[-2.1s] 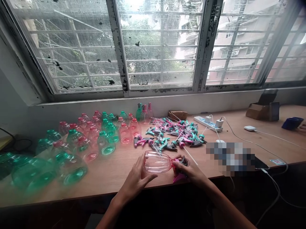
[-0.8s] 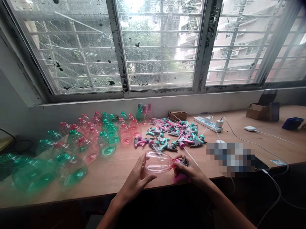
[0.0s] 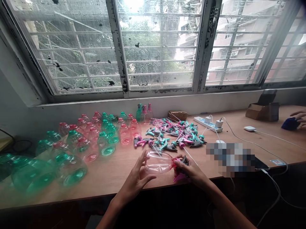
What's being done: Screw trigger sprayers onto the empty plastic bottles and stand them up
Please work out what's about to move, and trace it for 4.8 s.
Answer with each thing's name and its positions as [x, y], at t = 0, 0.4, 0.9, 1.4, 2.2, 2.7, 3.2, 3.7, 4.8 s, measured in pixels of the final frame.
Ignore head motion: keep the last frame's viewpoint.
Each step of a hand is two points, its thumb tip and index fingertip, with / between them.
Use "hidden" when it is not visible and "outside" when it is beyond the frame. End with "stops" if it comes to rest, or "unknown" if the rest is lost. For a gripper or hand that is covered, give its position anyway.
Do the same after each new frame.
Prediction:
clear pink plastic bottle: [159, 162] [159, 161] [159, 161] [159, 162] [159, 162] [159, 163] [160, 161] [159, 164] [145, 108]
pink and grey trigger sprayer: [181, 166] [181, 166] [182, 166] [181, 166] [181, 167] [181, 167] [182, 167] [181, 169] [158, 99]
left hand: [154, 174]/[147, 149] [153, 172]/[147, 149] [153, 173]/[146, 150] [154, 174]/[147, 150] [155, 174]/[146, 150] [154, 173]/[148, 150] [152, 171]/[148, 150] [155, 177]/[146, 150] [152, 170]/[155, 162]
right hand: [175, 161]/[175, 161] [175, 161]/[175, 161] [175, 161]/[175, 161] [174, 161]/[175, 161] [174, 162]/[175, 163] [174, 161]/[174, 164] [175, 160]/[176, 164] [174, 162]/[175, 165] [158, 98]/[158, 97]

